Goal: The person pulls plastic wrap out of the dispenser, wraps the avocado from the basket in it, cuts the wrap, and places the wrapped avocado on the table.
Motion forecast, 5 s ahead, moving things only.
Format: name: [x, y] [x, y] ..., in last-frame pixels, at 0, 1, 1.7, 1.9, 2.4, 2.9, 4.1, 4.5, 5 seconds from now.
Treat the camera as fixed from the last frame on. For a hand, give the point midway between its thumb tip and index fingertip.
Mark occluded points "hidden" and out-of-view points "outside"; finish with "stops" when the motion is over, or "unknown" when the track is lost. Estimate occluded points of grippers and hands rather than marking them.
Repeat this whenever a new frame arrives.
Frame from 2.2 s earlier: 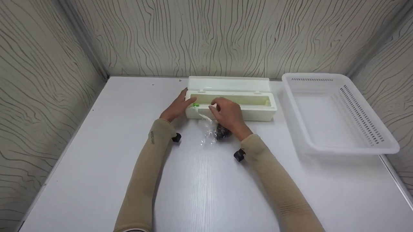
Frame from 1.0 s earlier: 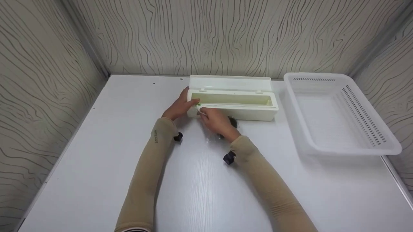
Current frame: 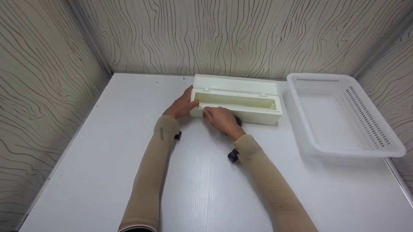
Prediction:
sheet of clear plastic wrap: [207, 119] [209, 116] [214, 123] [216, 122] [218, 121] [219, 124] [227, 119] stops
left hand: [202, 98] [201, 97] [199, 97] [199, 97] [196, 96] [208, 130] [231, 128] stops
right hand: [208, 119] [215, 121] [213, 119] [222, 118] [238, 120] [240, 131] [253, 126] [247, 129] [245, 129]

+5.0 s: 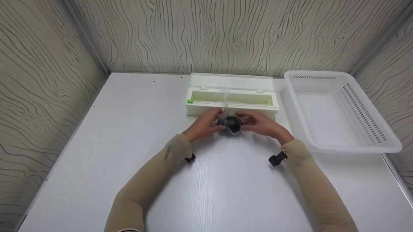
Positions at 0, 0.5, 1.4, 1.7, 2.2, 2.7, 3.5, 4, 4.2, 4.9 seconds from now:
sheet of clear plastic wrap: [226, 118] [232, 118] [234, 122] [234, 123] [231, 124] [230, 123] [232, 126] stops
left hand: [230, 124] [232, 126] [235, 125] [236, 125] [233, 121] [235, 125] [238, 125] stops

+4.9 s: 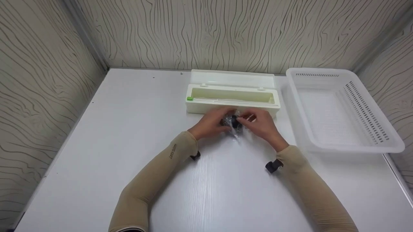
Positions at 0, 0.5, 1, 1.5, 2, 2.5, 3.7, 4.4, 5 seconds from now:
left hand: [239, 125] [239, 124] [239, 125] [240, 125] [240, 127] [237, 128] [231, 131] [235, 130] [236, 127]
right hand: [244, 122] [242, 122] [239, 129] [243, 127] [247, 124] [250, 122] [247, 139] [245, 135] [242, 130]

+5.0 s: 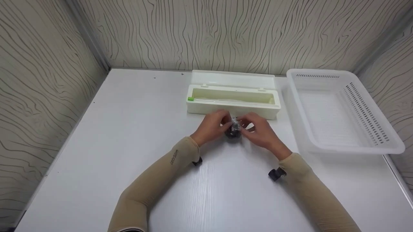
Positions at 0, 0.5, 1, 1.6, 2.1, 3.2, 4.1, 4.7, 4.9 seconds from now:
left hand: [236, 127] [238, 128] [237, 129] [239, 130] [238, 131] [241, 134] [240, 136] [238, 133] [238, 132]

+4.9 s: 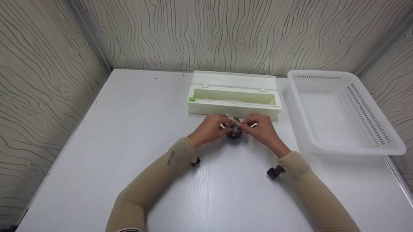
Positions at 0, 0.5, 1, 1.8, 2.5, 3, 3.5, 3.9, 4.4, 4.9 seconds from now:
sheet of clear plastic wrap: [235, 124] [234, 123] [235, 123] [239, 128] [237, 132] [235, 132] [232, 131] stops
right hand: [244, 131] [245, 130] [245, 129] [253, 125] [249, 137] [243, 139] [239, 135] stops

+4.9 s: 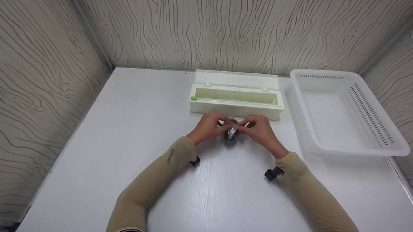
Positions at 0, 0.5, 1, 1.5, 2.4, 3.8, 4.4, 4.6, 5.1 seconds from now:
right hand: [240, 132] [244, 131] [246, 140] [242, 138] [245, 136] [245, 134] stops

